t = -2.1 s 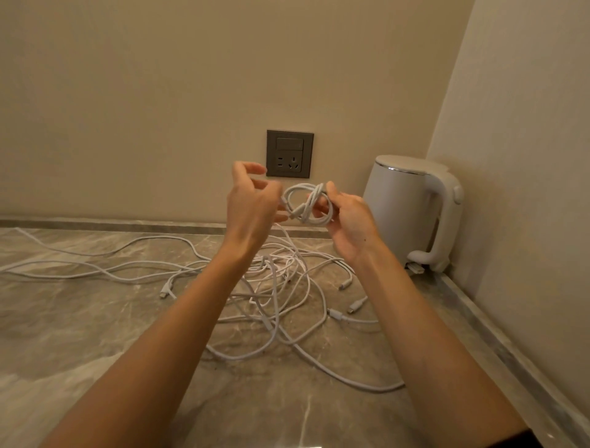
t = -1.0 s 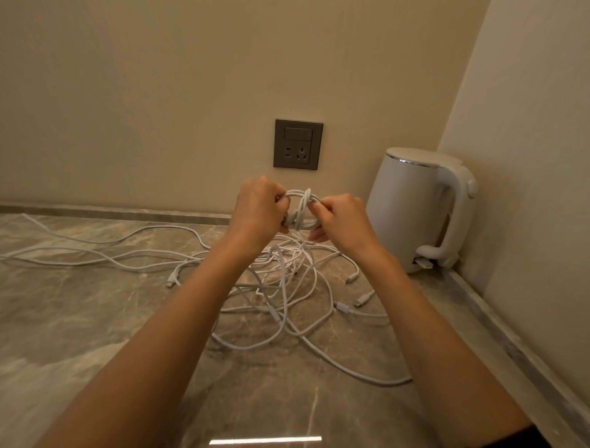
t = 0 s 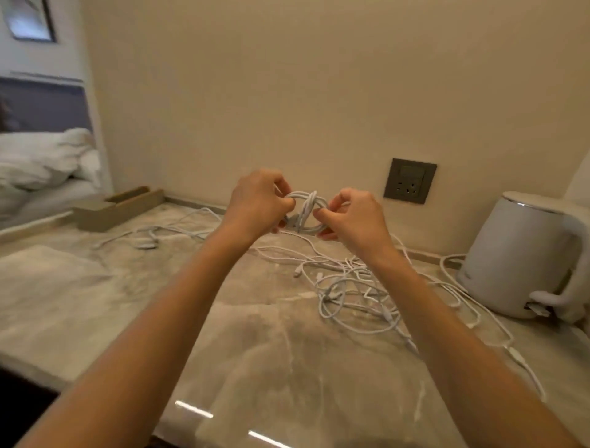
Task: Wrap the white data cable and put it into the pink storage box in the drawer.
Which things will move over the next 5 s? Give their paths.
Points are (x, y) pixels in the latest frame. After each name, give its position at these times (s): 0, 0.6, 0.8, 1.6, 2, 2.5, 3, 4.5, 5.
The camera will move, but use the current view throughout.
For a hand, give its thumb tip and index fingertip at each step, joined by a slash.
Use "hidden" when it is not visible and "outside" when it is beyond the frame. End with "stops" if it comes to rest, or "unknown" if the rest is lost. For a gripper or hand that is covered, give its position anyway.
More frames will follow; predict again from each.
white data cable: (305, 212) outside outside outside outside outside outside hidden hidden
left hand: (298, 200)/(299, 197) outside outside outside outside outside outside (156, 275)/(168, 286) (376, 291)/(380, 271)
right hand: (319, 212)/(331, 214) outside outside outside outside outside outside (216, 264)/(194, 265) (401, 287)/(401, 285)

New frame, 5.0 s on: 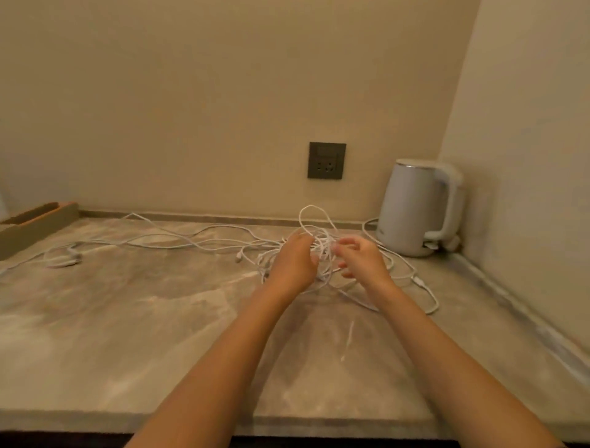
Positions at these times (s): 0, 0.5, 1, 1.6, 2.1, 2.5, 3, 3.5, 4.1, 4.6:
white data cable: hidden (331, 213) (335, 177) (325, 195) (305, 183) (302, 178) (299, 156) (318, 166) (326, 177) (322, 202)
left hand: (313, 252)/(314, 236) (325, 190)/(329, 214) (322, 174)/(333, 187) (315, 191)/(315, 196) (294, 186)/(295, 176) (258, 190)/(259, 186) (260, 155)/(269, 172) (307, 163)/(304, 164) (304, 187)/(311, 167) (311, 191)/(314, 201)
right hand: (332, 246)/(331, 244) (336, 221)/(335, 221) (339, 192)/(333, 194) (326, 199)/(322, 206) (311, 184)/(305, 190) (334, 183)/(329, 193) (334, 181)/(329, 190) (326, 168)/(322, 177) (323, 183)/(329, 198) (318, 226)/(326, 245)

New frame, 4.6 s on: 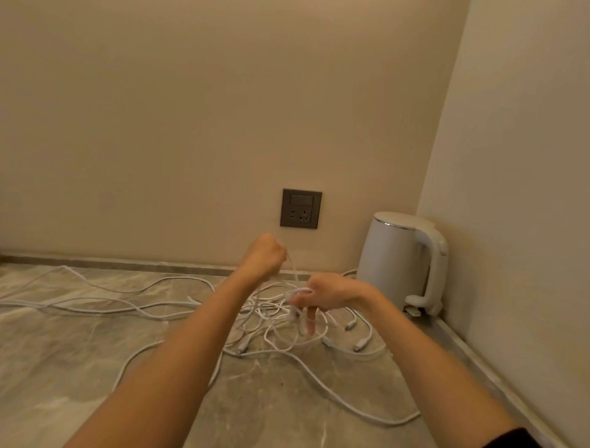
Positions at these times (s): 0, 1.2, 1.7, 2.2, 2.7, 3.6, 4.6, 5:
white data cable: (292, 264) (311, 265) (320, 237) (323, 278) (339, 264) (317, 255) (341, 257) (323, 264)
left hand: (280, 250)/(283, 261) (290, 251)/(300, 245) (308, 223)/(297, 231) (315, 265)/(315, 278) (325, 292)/(318, 302) (310, 236)/(303, 236) (318, 266)/(315, 278) (314, 239)/(309, 250)
right hand: (286, 294)/(295, 318) (295, 303)/(284, 313) (339, 221)/(320, 251) unknown

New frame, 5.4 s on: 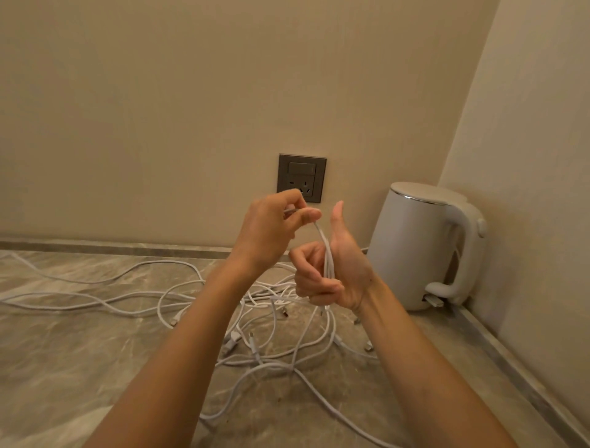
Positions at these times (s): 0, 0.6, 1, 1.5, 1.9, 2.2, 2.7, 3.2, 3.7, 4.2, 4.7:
white data cable: (328, 257) (355, 246) (353, 242) (333, 254) (326, 253) (344, 239) (361, 242) (350, 250) (328, 267) (348, 254) (329, 256)
left hand: (319, 209)/(308, 218) (332, 279)/(330, 296) (328, 279)/(328, 292) (325, 236)/(321, 244) (324, 208)/(315, 216) (322, 228)/(322, 243) (337, 272)/(334, 295) (329, 258)/(324, 268) (324, 221)/(311, 230) (313, 238)/(306, 252) (306, 197)/(318, 189)
right hand: (327, 202)/(308, 276) (392, 207)/(360, 216) (382, 196)/(332, 236) (335, 203)/(315, 263) (330, 201)/(330, 272) (345, 194)/(338, 261) (405, 200)/(368, 232) (362, 200)/(335, 256) (322, 209)/(321, 287) (361, 209)/(331, 247) (297, 211)/(303, 278)

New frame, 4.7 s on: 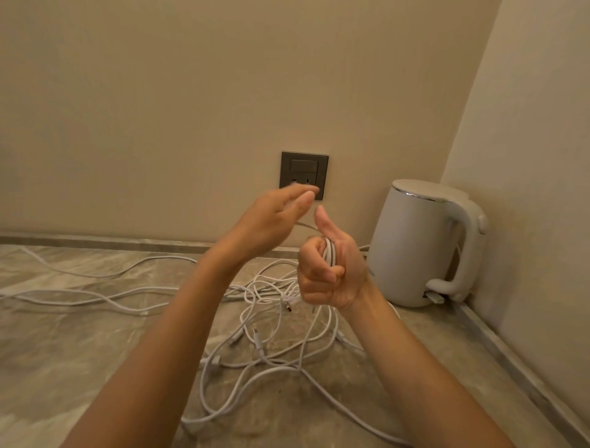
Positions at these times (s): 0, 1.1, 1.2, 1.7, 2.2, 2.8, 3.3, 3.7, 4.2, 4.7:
white data cable: (329, 251) (314, 237) (321, 238) (321, 237) (302, 238) (297, 246) (325, 210) (330, 207) (329, 208) (339, 202)
left hand: (307, 193)/(319, 186) (304, 195)/(301, 235) (308, 197)/(308, 240) (300, 203)/(311, 242) (291, 202)/(296, 233) (298, 200)/(285, 236) (311, 194)/(305, 206) (322, 212)/(327, 226) (318, 217)/(324, 212) (323, 224)/(331, 211)
right hand: (299, 207)/(304, 272) (346, 198)/(331, 239) (355, 201)/(337, 238) (358, 213)/(330, 223) (310, 213)/(289, 232) (301, 224)/(301, 238) (341, 200)/(333, 217) (351, 196)/(343, 199) (345, 204)/(348, 210) (351, 201)/(368, 207)

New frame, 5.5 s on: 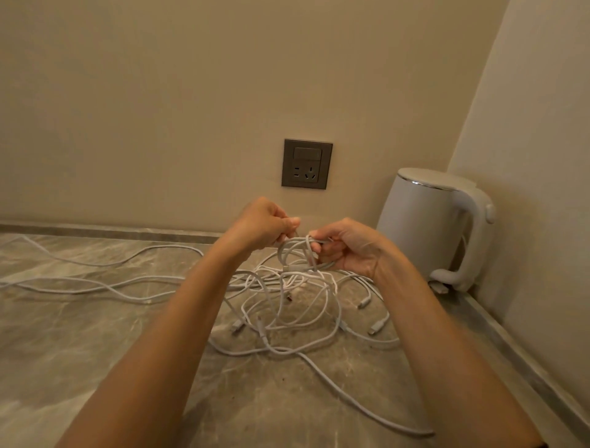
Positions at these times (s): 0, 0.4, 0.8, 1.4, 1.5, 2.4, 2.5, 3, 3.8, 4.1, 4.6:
white data cable: (301, 253) (314, 226) (327, 206) (325, 216) (323, 216) (339, 196) (339, 196) (322, 233) (316, 236) (318, 232) (319, 209)
left hand: (301, 217)/(297, 236) (314, 196)/(314, 216) (318, 189)/(322, 199) (314, 192)/(317, 204) (313, 190)/(316, 204) (324, 216)/(325, 232) (323, 216)/(324, 233) (299, 233)/(301, 238) (308, 208)/(315, 198) (319, 205)/(323, 208) (323, 213)/(311, 209)
right hand: (308, 235)/(316, 250) (316, 221)/(314, 232) (338, 195)/(327, 204) (327, 201)/(321, 212) (325, 202)/(319, 215) (354, 192)/(358, 193) (354, 190)/(357, 191) (338, 211)/(332, 222) (309, 222)/(307, 232) (315, 217)/(311, 227) (325, 201)/(316, 207)

